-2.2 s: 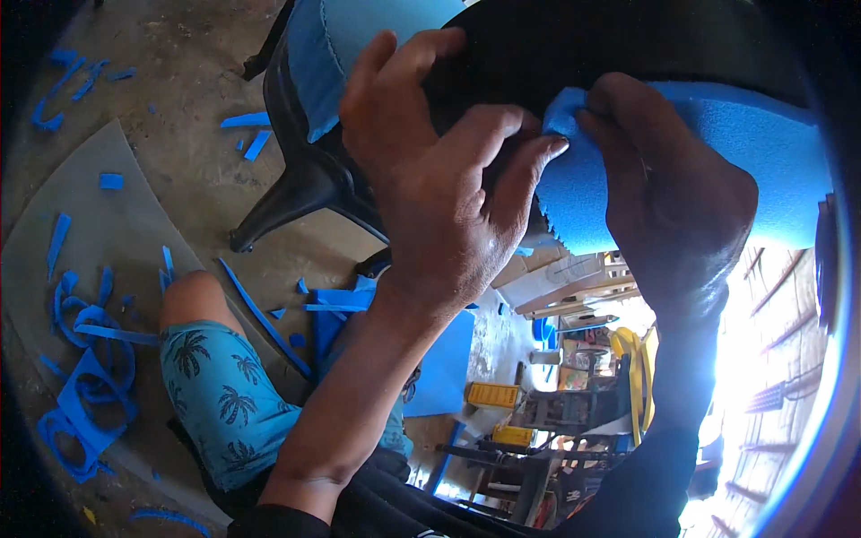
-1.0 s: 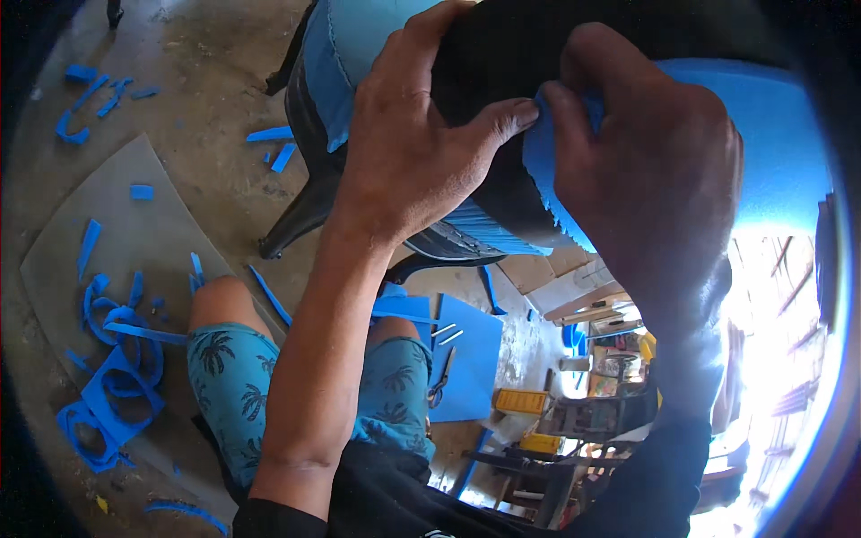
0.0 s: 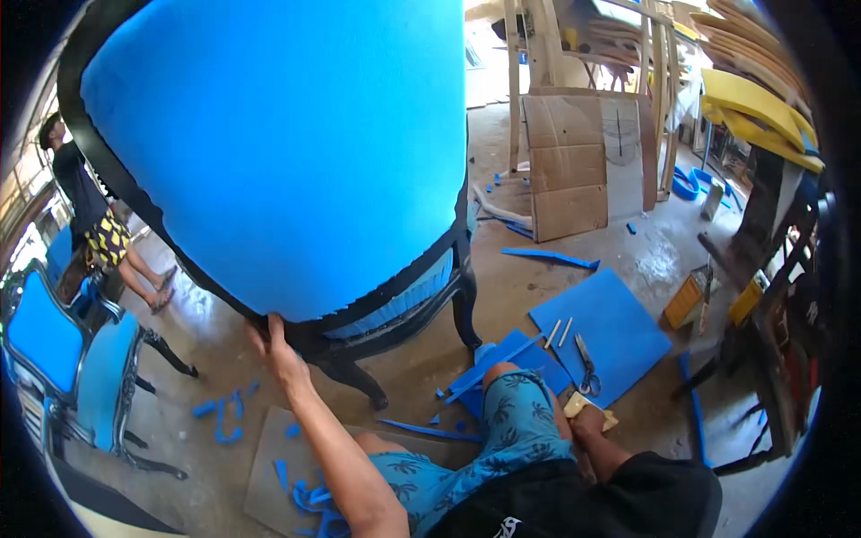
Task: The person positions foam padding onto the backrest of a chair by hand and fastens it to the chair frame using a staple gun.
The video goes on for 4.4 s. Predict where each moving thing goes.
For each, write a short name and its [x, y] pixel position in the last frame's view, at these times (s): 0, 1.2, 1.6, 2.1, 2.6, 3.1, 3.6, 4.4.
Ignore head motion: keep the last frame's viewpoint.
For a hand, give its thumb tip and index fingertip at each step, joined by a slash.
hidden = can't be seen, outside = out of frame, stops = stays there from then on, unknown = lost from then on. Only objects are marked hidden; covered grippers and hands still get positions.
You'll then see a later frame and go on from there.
chrome staple gun: hidden [317, 309] [312, 296] [313, 291] [312, 291] [312, 290] [308, 294] [464, 330]
blue foam backrest padding: [289, 141] hidden hidden hidden hidden [251, 247] [251, 247] [248, 225]
right hand: [569, 420]/[583, 408] [323, 315]/[306, 310] [330, 293]/[291, 311] [331, 284]/[292, 302] [329, 284]/[290, 302] [329, 282]/[289, 302] [319, 283]/[286, 303] [467, 363]/[470, 336]

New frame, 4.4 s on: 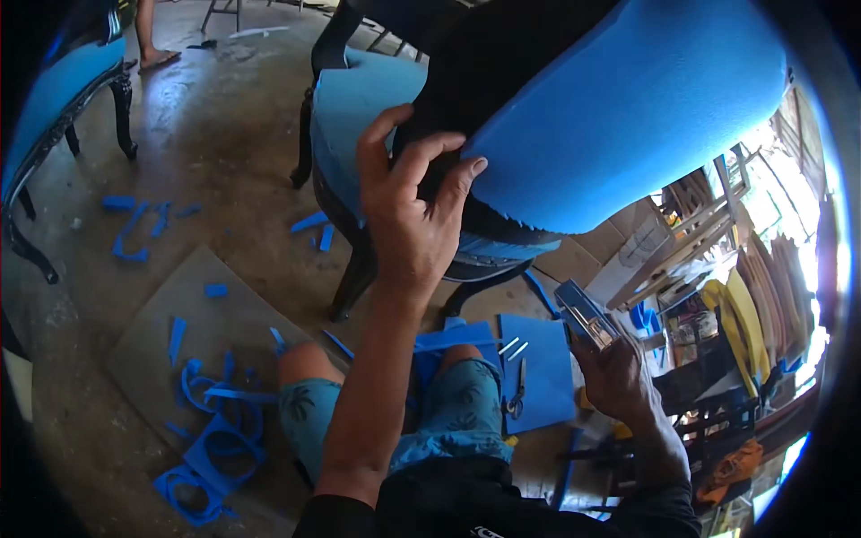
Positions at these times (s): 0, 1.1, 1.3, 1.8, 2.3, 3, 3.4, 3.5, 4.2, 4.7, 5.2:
chrome staple gun: [588, 320] [533, 208] [521, 197] [529, 194] [523, 173] [529, 180] [519, 185] [516, 184] [512, 183] [511, 184] [505, 364]
blue foam backrest padding: [639, 108] [586, 122] [584, 123] [581, 115] [574, 114] [583, 122] [585, 119] [585, 119] [587, 116] [594, 119] [595, 123]
left hand: [467, 167]/[448, 148] [463, 139]/[433, 112] [470, 140]/[427, 82] [468, 133]/[427, 79] [461, 130]/[425, 75] [459, 134]/[425, 77] [452, 129]/[427, 78] [453, 130]/[429, 78] [454, 134]/[426, 75] [447, 133]/[423, 78] [434, 141]/[408, 90]
right hand: [575, 349]/[585, 328] [568, 253]/[558, 214] [560, 244]/[550, 205] [562, 242]/[550, 200] [554, 220]/[545, 182] [552, 218]/[549, 193] [554, 234]/[545, 198] [548, 228]/[542, 194] [542, 234]/[542, 200] [536, 224]/[537, 197] [504, 389]/[508, 382]

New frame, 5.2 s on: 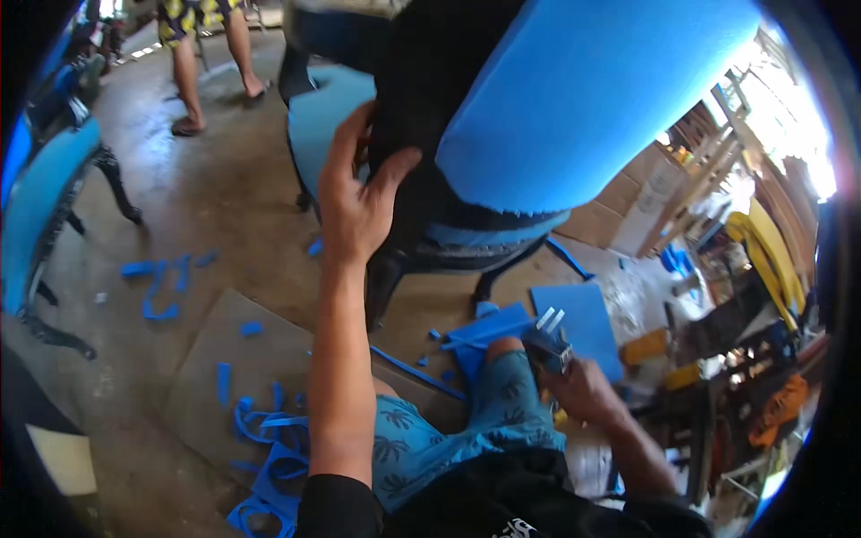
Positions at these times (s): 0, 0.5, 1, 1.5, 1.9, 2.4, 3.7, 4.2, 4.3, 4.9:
chrome staple gun: [548, 350] [526, 398] [611, 315] [704, 193] [637, 127] [633, 117] [620, 131] [599, 119] stops
blue foam backrest padding: [592, 87] [633, 27] [637, 26] [656, 34] [658, 17] [663, 11] stops
left hand: [421, 148]/[379, 100] [495, 83]/[461, 59] [524, 70]/[505, 52] [536, 62]/[520, 43] [527, 44]/[514, 45] [535, 45]/[517, 46] [510, 38]/outside [515, 29]/outside [513, 30]/outside [516, 30]/outside
right hand: [549, 376]/[553, 367] [530, 388]/[524, 385] [609, 325]/[603, 315] [681, 254]/[685, 182] [699, 186]/[680, 116] [712, 191]/[676, 114] [701, 188]/[674, 130] [681, 194]/[664, 141] [679, 195]/[662, 141] [678, 193]/[657, 128]

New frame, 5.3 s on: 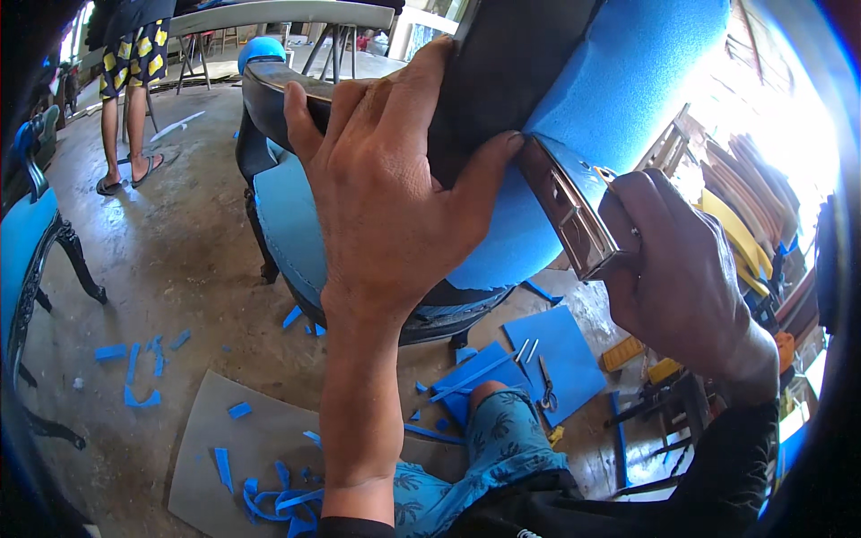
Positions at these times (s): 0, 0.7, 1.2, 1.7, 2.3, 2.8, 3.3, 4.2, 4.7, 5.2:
chrome staple gun: [573, 206] [566, 196] [569, 200] [590, 233] [580, 230] [559, 218] [564, 214] [564, 207] [606, 299] [631, 302]
blue foam backrest padding: [624, 81] [618, 82] [614, 79] [600, 117] [607, 128] [591, 124] [590, 117] [589, 119] [574, 145] [611, 98]
left hand: [501, 138]/[452, 44] [482, 156]/[456, 49] [482, 174]/[465, 45] [482, 177]/[454, 59] [490, 174]/[476, 56] [472, 175]/[451, 63] [469, 175]/[449, 64] [457, 177]/[435, 70] [452, 158]/[432, 57] [479, 166]/[425, 61]
right hand: [638, 256]/[622, 212] [635, 242]/[623, 214] [638, 244]/[622, 222] [637, 263]/[623, 219] [637, 276]/[615, 227] [614, 265]/[601, 219] [612, 258]/[600, 221] [601, 248]/[599, 214] [607, 319]/[615, 298] [628, 329]/[621, 316]

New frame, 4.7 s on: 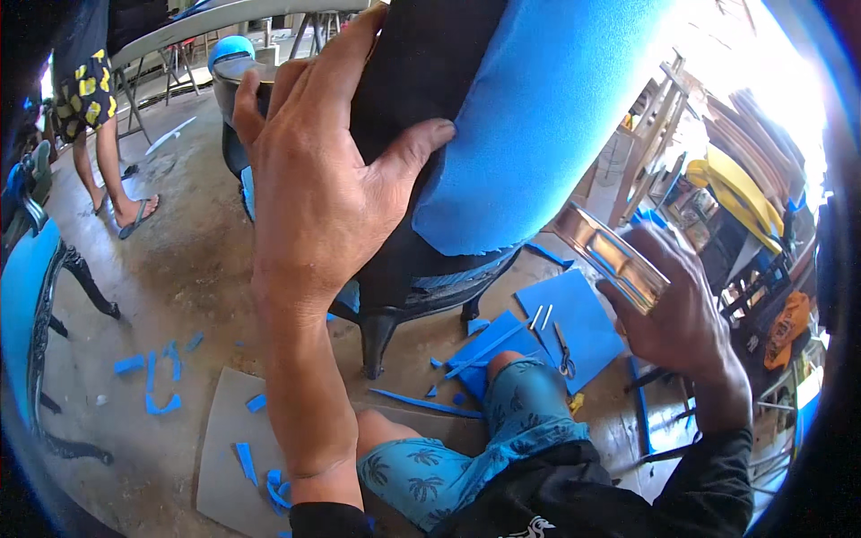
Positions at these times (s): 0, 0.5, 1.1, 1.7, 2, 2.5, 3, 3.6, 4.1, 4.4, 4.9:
chrome staple gun: [611, 258] [641, 261] [696, 171] [620, 70] [609, 60] [608, 55] [619, 62] [610, 102] [590, 94] stops
blue foam backrest padding: [552, 87] [597, 35] [624, 1] outside outside outside outside [599, 3] outside stops
left hand: [419, 118]/[378, 17] [448, 122]/[372, 22] [524, 30]/outside [497, 27]/outside [505, 28]/outside [504, 25]/outside [518, 23]/outside [508, 46]/outside [529, 54]/outside [547, 55]/outside [560, 67]/outside
right hand: [614, 280]/[621, 257] [639, 290]/[630, 276] [699, 219]/[694, 171] [680, 130]/[668, 74] [673, 136]/[660, 73] [657, 129]/[656, 70] [641, 111]/[645, 76] [678, 161]/[663, 113] [663, 151]/[654, 109] [661, 154]/[654, 110] [653, 142]/[646, 98]

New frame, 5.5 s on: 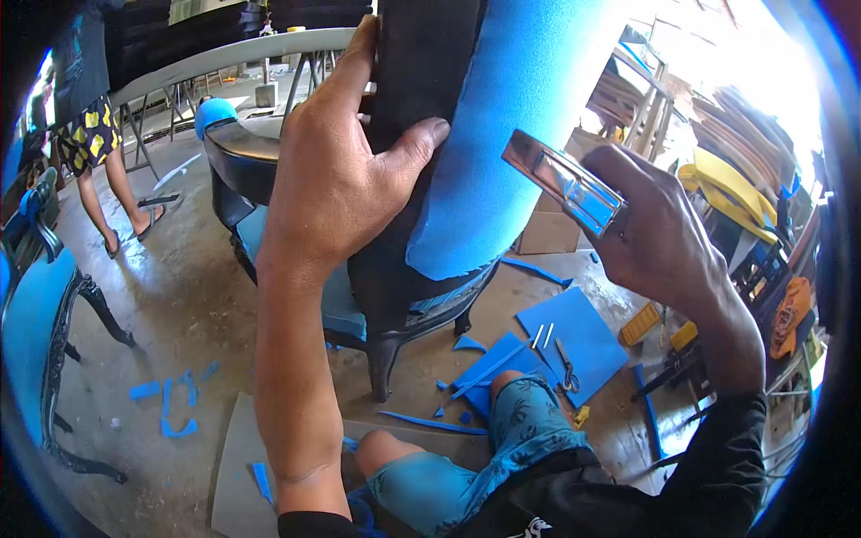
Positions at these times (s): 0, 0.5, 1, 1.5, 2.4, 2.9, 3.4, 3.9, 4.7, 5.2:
chrome staple gun: [565, 183] [519, 162] [519, 158] [520, 156] [512, 171] [511, 172] [507, 169] [560, 389] [563, 351] [617, 82]
blue foam backrest padding: [518, 87] [526, 78] [533, 75] [533, 76] [523, 82] stops
left hand: [440, 122]/[405, 43] [456, 122]/[407, 37] [453, 113]/[409, 17] [450, 123]/[408, 30] [442, 118]/[391, 13] [445, 123]/[387, 12] [441, 109]/[396, 9] [444, 137]/[382, 48] [437, 38]/[392, 22] [449, 39]/[399, 20]
right hand: [599, 209]/[592, 179] [586, 193]/[574, 163] [580, 187]/[569, 156] [559, 181]/[558, 150] [569, 206]/[561, 175] [561, 206]/[554, 174] [532, 189]/[536, 162] [553, 393]/[549, 385] [572, 340]/[563, 343] [657, 135]/[647, 79]

